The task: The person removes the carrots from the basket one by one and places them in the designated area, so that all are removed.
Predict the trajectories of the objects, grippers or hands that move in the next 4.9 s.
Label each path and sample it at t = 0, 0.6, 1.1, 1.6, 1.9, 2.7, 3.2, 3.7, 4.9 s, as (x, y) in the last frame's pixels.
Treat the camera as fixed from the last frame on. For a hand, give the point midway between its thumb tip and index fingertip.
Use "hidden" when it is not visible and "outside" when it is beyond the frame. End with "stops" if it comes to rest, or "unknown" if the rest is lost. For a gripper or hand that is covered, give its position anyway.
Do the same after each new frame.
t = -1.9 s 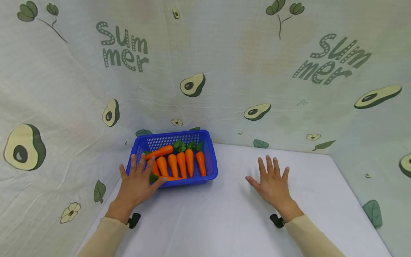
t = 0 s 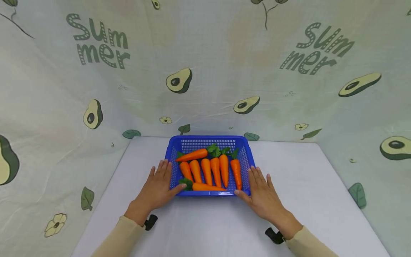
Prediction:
orange toy carrot: (205, 188) (205, 188) (205, 188) (205, 188) (199, 189) (201, 185) (210, 170) (229, 158) (269, 159)
right hand: (245, 182) (243, 175) (204, 170) (198, 185) (196, 186) (195, 183) (205, 162) (227, 149) (270, 152)

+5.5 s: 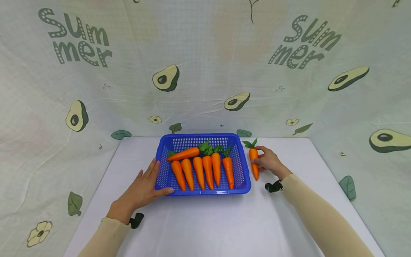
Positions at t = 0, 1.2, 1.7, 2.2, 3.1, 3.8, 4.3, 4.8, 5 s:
orange toy carrot: (186, 153) (186, 153) (186, 153) (186, 153) (186, 153) (186, 153) (182, 155) (190, 164) (197, 167)
right hand: (256, 156) (259, 156) (260, 155) (260, 156) (228, 135) (192, 153) (188, 153) (195, 155) (193, 157)

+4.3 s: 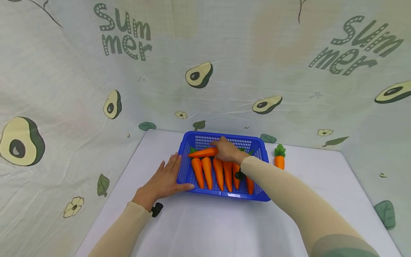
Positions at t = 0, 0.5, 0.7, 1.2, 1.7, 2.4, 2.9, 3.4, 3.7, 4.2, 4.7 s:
orange toy carrot: (205, 153) (213, 162) (220, 166) (222, 164) (226, 158) (256, 153) (295, 153) (307, 168) (302, 171) stops
right hand: (211, 151) (218, 155) (217, 157) (212, 157) (220, 151) (253, 145) (290, 143) (305, 161) (299, 164) stops

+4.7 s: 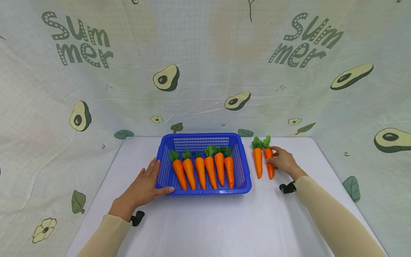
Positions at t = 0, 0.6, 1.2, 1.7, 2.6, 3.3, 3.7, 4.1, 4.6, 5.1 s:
orange toy carrot: (210, 171) (210, 171) (210, 171) (210, 171) (208, 172) (208, 162) (217, 157) (227, 153) (246, 148) (267, 149)
right hand: (272, 156) (274, 147) (241, 137) (205, 153) (203, 165) (203, 155) (213, 149) (225, 144) (246, 139) (269, 139)

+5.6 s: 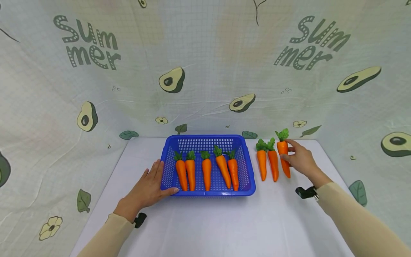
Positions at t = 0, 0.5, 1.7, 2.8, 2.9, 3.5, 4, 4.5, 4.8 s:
orange toy carrot: (284, 156) (286, 163) (284, 165) (281, 165) stops
right hand: (287, 148) (289, 156) (287, 158) (283, 145) (277, 142) (219, 146) (200, 161) (199, 169) (198, 169)

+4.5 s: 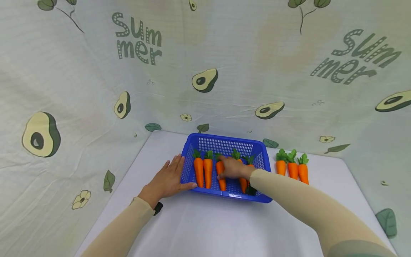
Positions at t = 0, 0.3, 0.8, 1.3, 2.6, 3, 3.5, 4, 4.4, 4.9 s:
orange toy carrot: (221, 174) (222, 174) (226, 172) (232, 161) (281, 155) (306, 161) (324, 171) (322, 176) (319, 179) (317, 180)
right hand: (218, 169) (218, 169) (222, 166) (230, 154) (284, 147) (311, 154) (331, 164) (329, 170) (326, 173) (324, 175)

